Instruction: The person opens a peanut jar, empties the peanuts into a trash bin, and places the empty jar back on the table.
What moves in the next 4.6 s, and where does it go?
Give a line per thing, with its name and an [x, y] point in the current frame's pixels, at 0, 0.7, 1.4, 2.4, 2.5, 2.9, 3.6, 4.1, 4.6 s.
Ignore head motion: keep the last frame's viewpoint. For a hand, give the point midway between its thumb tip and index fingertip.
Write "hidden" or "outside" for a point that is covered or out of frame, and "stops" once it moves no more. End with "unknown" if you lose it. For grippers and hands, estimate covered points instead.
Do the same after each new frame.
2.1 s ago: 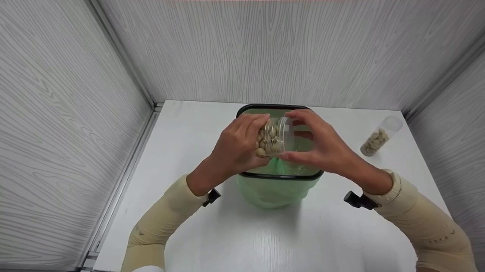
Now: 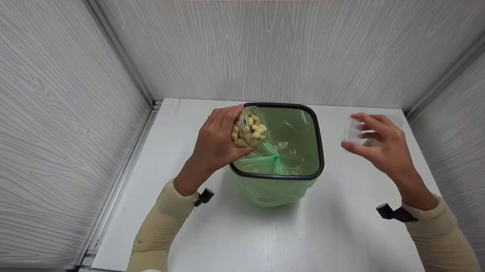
wide clear peanut jar: [245, 128] [239, 127] [235, 127] [230, 128] stops
clear plastic jar lid: [355, 133] [357, 141] [352, 153] [354, 163] [355, 164] [357, 171] [358, 183] stops
left hand: [247, 124] [241, 123] [236, 122] [231, 123] stops
right hand: [343, 127] [348, 133] [342, 145] [345, 155] [346, 157] [348, 163] [350, 173] stops

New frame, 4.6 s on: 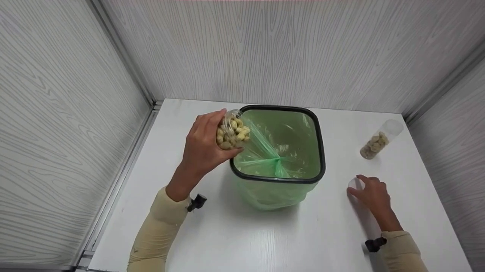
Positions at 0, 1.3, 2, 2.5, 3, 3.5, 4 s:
right hand: [349, 179] [351, 170] [348, 159] [345, 156] [341, 152] [339, 147] [330, 145]

